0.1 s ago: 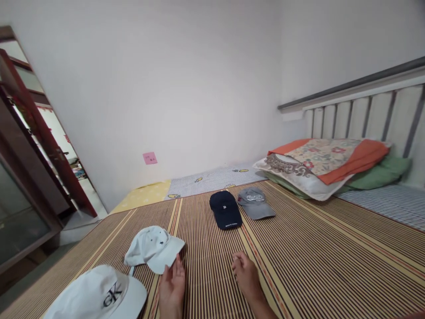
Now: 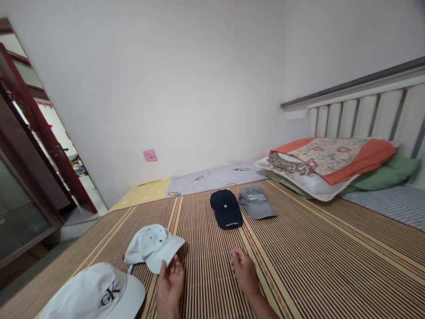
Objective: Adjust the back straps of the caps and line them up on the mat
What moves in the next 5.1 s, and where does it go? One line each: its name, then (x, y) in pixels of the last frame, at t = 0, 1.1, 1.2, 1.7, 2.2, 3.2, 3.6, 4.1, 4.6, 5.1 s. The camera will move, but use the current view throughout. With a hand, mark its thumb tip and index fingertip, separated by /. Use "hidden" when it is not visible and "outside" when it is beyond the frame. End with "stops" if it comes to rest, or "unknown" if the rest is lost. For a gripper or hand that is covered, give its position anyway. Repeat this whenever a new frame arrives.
white cap with navy polo logo: (154, 247) (230, 253) (229, 251) (211, 242) (224, 273) (216, 271) (215, 263) (220, 262) (220, 263) (219, 258)
left hand: (170, 263)/(168, 255) (229, 300)/(236, 282) (228, 295)/(233, 275) (211, 269)/(211, 266) (204, 263)/(206, 269) (201, 291)/(200, 264) (196, 274)/(200, 271) (203, 262)/(203, 268) (217, 258)/(215, 263) (208, 263)/(207, 263)
right hand: (232, 252)/(231, 256) (244, 229)/(234, 231) (246, 229)/(241, 227) (237, 239)/(233, 233) (232, 244)/(233, 247) (214, 264)/(210, 258) (219, 277)/(218, 279) (230, 255)/(223, 245) (222, 247)/(219, 245) (224, 237)/(222, 240)

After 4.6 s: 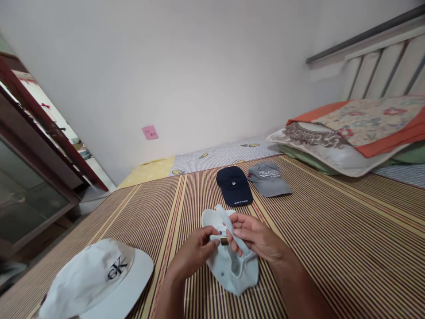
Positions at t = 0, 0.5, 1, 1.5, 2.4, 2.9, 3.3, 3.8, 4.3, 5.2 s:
left hand: (225, 241)/(223, 245) (214, 247)/(213, 244) (217, 244)/(214, 248) (216, 244)/(215, 251) (213, 241)/(216, 251) (216, 241)/(215, 251) (216, 234)/(214, 247) (215, 236)/(214, 250) (219, 241)/(219, 249) (221, 244)/(219, 254)
right hand: (231, 231)/(227, 227) (234, 219)/(231, 221) (229, 234)/(230, 242) (227, 241)/(225, 243) (227, 249)/(226, 253) (226, 247)/(227, 252) (225, 239)/(227, 244) (223, 241)/(223, 246) (224, 243)/(224, 247) (226, 249)/(227, 250)

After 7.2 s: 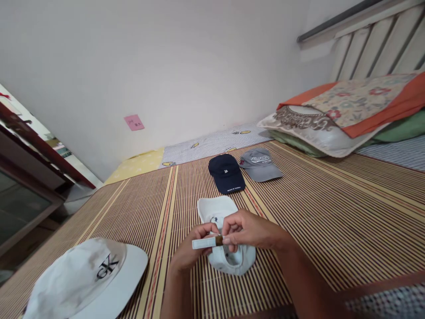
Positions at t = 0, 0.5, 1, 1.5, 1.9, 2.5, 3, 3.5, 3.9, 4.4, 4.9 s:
left hand: (222, 235)/(217, 240) (213, 228)/(219, 234) (220, 239)/(215, 240) (221, 239)/(216, 240) (211, 238)/(218, 231) (219, 241)/(216, 237) (218, 232)/(214, 235) (219, 237)/(214, 237) (220, 233)/(216, 238) (220, 243)/(216, 237) (220, 233)/(215, 244)
right hand: (223, 243)/(226, 243) (221, 237)/(226, 240) (224, 242)/(230, 247) (224, 241)/(229, 246) (223, 240)/(228, 243) (218, 241)/(223, 240) (217, 241)/(223, 242) (219, 238)/(225, 240) (220, 237)/(224, 239) (225, 233)/(228, 238) (228, 230)/(232, 235)

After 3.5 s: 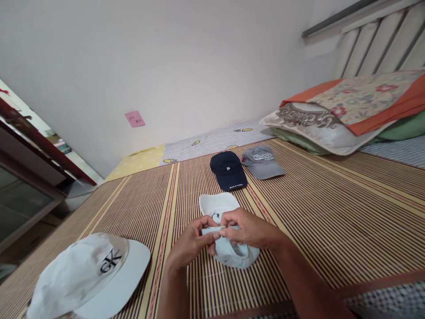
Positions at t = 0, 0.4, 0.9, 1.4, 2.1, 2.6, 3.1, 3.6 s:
left hand: (223, 232)/(217, 233) (223, 229)/(219, 234) (223, 239)/(219, 233) (224, 229)/(217, 239) (225, 234)/(223, 225) (220, 235)/(211, 242) (213, 227)/(209, 237) (210, 240)/(205, 240)
right hand: (222, 234)/(228, 236) (223, 233)/(227, 235) (229, 229)/(231, 233) (231, 226)/(235, 231) (231, 228)/(233, 231) (237, 229)/(240, 233) (239, 217)/(240, 222) (245, 235)/(239, 229)

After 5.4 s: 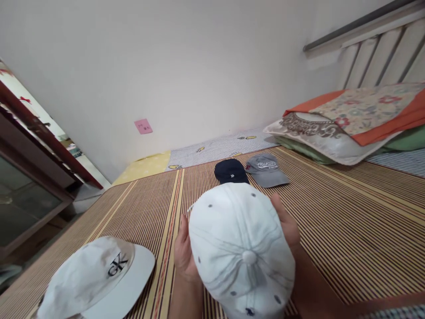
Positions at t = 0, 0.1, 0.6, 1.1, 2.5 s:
white cap with navy polo logo: (241, 251) (246, 247) (230, 248) (238, 247) (249, 240)
left hand: (185, 217)/(215, 210) (186, 220)/(217, 212) (188, 215)/(210, 204) (192, 217)/(213, 205) (204, 212)/(216, 201)
right hand: (269, 191)/(228, 196) (271, 187)/(233, 190) (260, 198)/(230, 200) (257, 191)/(239, 190) unknown

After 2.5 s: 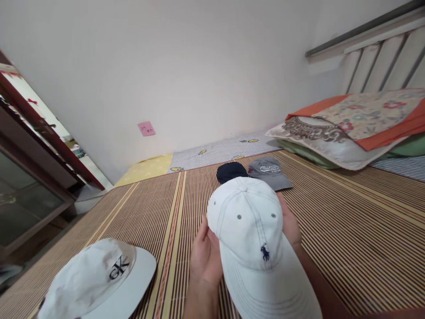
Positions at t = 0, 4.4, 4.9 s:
white cap with navy polo logo: (254, 245) (229, 238) (248, 229)
left hand: (207, 215)/(220, 205) (194, 223)/(198, 215) (222, 234)/(227, 222)

